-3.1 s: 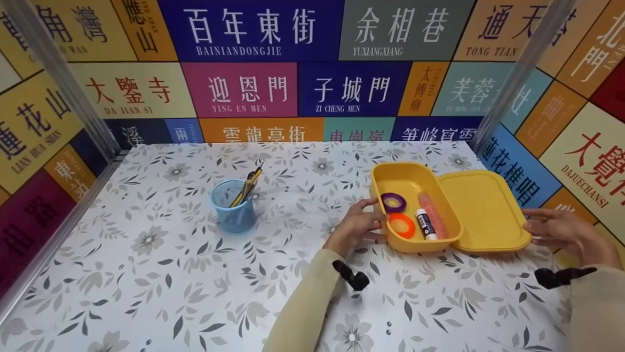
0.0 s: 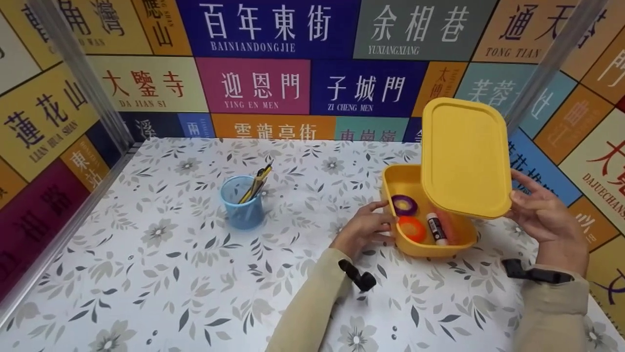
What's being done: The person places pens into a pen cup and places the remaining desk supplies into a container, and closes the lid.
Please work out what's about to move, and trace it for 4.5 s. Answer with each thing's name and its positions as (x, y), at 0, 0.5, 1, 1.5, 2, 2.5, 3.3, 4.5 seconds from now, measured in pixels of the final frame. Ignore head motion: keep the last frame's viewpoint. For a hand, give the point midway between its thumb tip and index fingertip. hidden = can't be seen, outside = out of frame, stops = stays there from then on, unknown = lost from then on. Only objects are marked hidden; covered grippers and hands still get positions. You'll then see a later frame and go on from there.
yellow plastic lid: (466, 157) (446, 171) (437, 179) (433, 183) (431, 189) (433, 196) (429, 200) (428, 205)
left hand: (401, 207) (394, 201) (391, 176) (398, 185) (401, 189) (405, 198) (402, 202) (399, 198)
right hand: (514, 179) (493, 186) (485, 190) (482, 192) (476, 195) (473, 200) (469, 205) (466, 196)

